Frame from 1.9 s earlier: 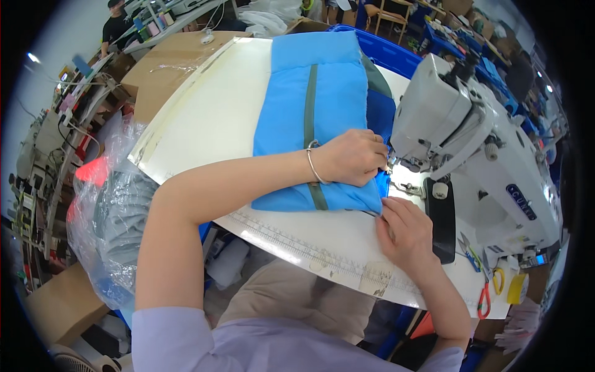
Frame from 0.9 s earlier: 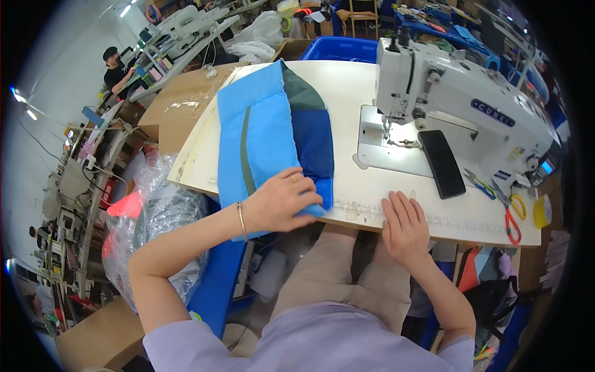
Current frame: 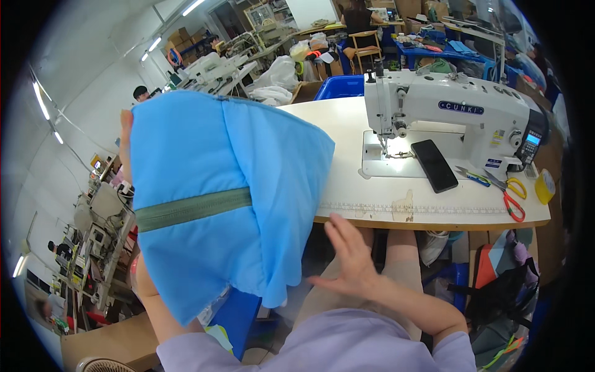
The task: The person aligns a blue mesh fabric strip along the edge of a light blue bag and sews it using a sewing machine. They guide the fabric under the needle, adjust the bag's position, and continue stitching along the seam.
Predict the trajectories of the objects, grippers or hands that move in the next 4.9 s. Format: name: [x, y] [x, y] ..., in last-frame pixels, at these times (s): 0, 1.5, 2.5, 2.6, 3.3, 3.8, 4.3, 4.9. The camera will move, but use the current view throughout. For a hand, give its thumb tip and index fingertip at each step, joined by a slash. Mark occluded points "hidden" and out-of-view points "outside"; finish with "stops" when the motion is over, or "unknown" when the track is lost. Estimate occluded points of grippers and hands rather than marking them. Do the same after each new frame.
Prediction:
light blue bag with green zipper and blue mesh lining: [228, 191] [309, 191] [309, 197] [305, 199] [300, 236] [257, 174] [312, 198] [318, 187]
left hand: [122, 113]/[151, 103] [343, 150]/[340, 119] [335, 177]/[343, 167] [332, 181]/[344, 173] [301, 215]/[314, 207] [273, 79]/[281, 71] [349, 168]/[354, 160] [354, 169]/[362, 160]
right hand: [312, 276]/[326, 224] [314, 259]/[324, 279] [324, 261]/[328, 258] [327, 260]/[328, 252] [359, 256]/[355, 239] [277, 276]/[287, 280] [352, 280]/[357, 277] [367, 197]/[361, 183]

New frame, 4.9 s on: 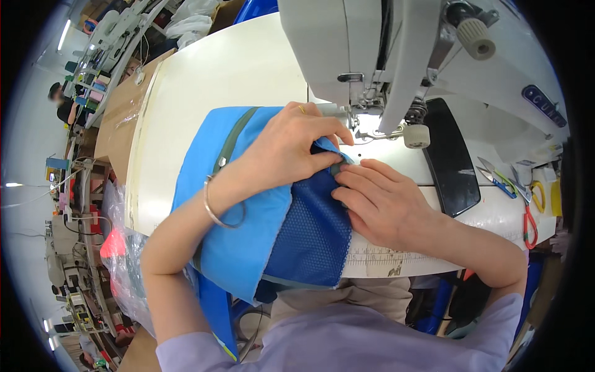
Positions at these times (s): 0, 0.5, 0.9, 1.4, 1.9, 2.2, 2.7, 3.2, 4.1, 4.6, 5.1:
light blue bag with green zipper and blue mesh lining: [265, 205] [268, 198] [271, 191] [278, 187] [282, 205] [279, 209] [276, 198] [270, 185] [276, 182] [271, 186] [278, 185]
left hand: [331, 158]/[345, 142] [320, 120]/[321, 110] [336, 110]/[335, 90] [344, 96]/[343, 83] [339, 146]/[338, 133] [320, 169]/[318, 146] [338, 161]/[343, 151] [352, 193]/[354, 196] [354, 177]/[358, 163] [337, 180]/[338, 171] [344, 131]/[338, 126]
right hand: [352, 211]/[342, 193] [352, 212]/[336, 190] [353, 212]/[339, 189] [361, 197]/[346, 169] [369, 183]/[364, 173] [369, 187]/[365, 183] [377, 177]/[372, 169] [373, 183]/[363, 174] [376, 183]/[373, 161] [374, 184]/[367, 172] [360, 227]/[356, 212]

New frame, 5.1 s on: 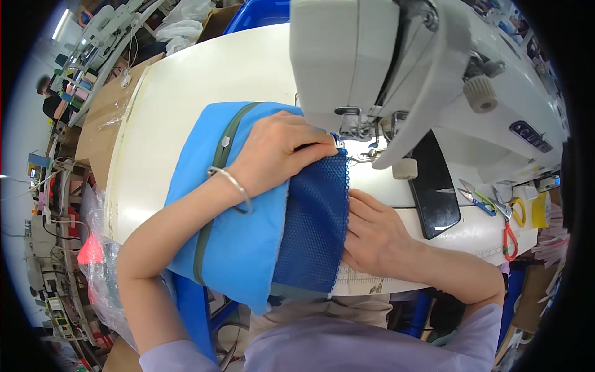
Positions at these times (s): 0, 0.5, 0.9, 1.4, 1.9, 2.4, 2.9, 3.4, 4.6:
left hand: [328, 153]/[322, 147] [322, 154]/[316, 142] [310, 167]/[324, 158] [293, 174]/[323, 162] [303, 166]/[328, 153] [304, 160]/[332, 149] [306, 165]/[331, 153] [308, 167]/[332, 157] [308, 158]/[335, 150]
right hand: [341, 246]/[338, 231] [336, 244]/[335, 233] [333, 243]/[332, 232] [332, 247]/[329, 233] [333, 241]/[335, 223] [337, 234]/[336, 216] [338, 240]/[341, 224] [340, 241]/[342, 227] [404, 171]/[408, 159]

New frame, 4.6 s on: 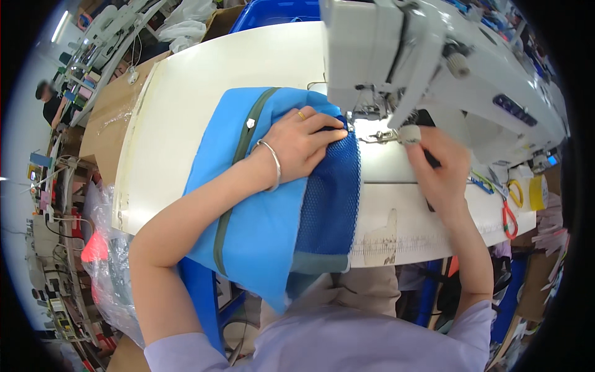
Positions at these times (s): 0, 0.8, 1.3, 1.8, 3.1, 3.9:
light blue bag with green zipper and blue mesh lining: [274, 197] [247, 232] [261, 240] [271, 233] [261, 227] [270, 214]
left hand: [320, 143]/[344, 135] [224, 137]/[258, 109] [302, 192]/[327, 157] [306, 155]/[328, 162] [299, 240]/[315, 244] [301, 247]/[324, 253]
right hand: [407, 150]/[409, 139] [267, 344]/[264, 338] [273, 356]/[289, 351] [270, 357]/[296, 351] [281, 341]/[291, 334] [286, 307]/[298, 313]

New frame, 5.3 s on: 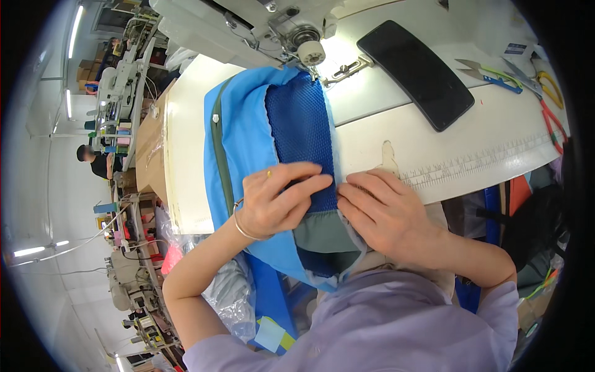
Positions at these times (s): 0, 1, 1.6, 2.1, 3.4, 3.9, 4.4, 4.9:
light blue bag with green zipper and blue mesh lining: [279, 177] [277, 175] [275, 172] [275, 171] [271, 161] [277, 161] [273, 161] [265, 180]
left hand: [303, 187]/[327, 177] [297, 170]/[320, 165] [315, 178]/[330, 168] [318, 174]/[322, 166] [315, 151]/[331, 137] [308, 110]/[323, 97] [309, 156]/[324, 128] [261, 155]/[296, 133]
right hand: [353, 214]/[348, 198] [349, 211]/[344, 198] [357, 211]/[346, 197] [350, 213]/[349, 201] [353, 199]/[355, 183] [355, 157]/[345, 137] [375, 228]/[363, 208] [301, 279]/[302, 267]

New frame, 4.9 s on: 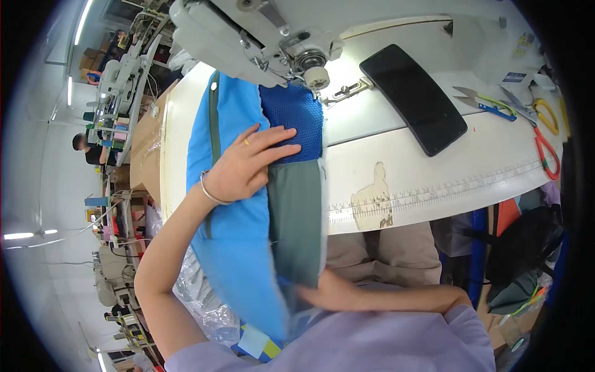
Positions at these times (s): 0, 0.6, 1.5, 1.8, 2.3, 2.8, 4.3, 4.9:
light blue bag with green zipper and blue mesh lining: [260, 191] [259, 195] [268, 196] [273, 183] [273, 185] [273, 182] [270, 175] [269, 172]
left hand: [258, 166]/[293, 147] [305, 130]/[313, 133] [283, 202]/[295, 203] [291, 197]/[315, 196] [324, 169]/[316, 139] [316, 165]/[320, 147] [313, 136]/[327, 115] [305, 134]/[319, 117]
right hand: [288, 288]/[290, 276] [293, 317]/[298, 312] [313, 302]/[327, 288] [340, 217]/[334, 197] [344, 221]/[336, 196] [346, 218]/[340, 195] [354, 173]/[346, 159] [352, 175]/[342, 159]

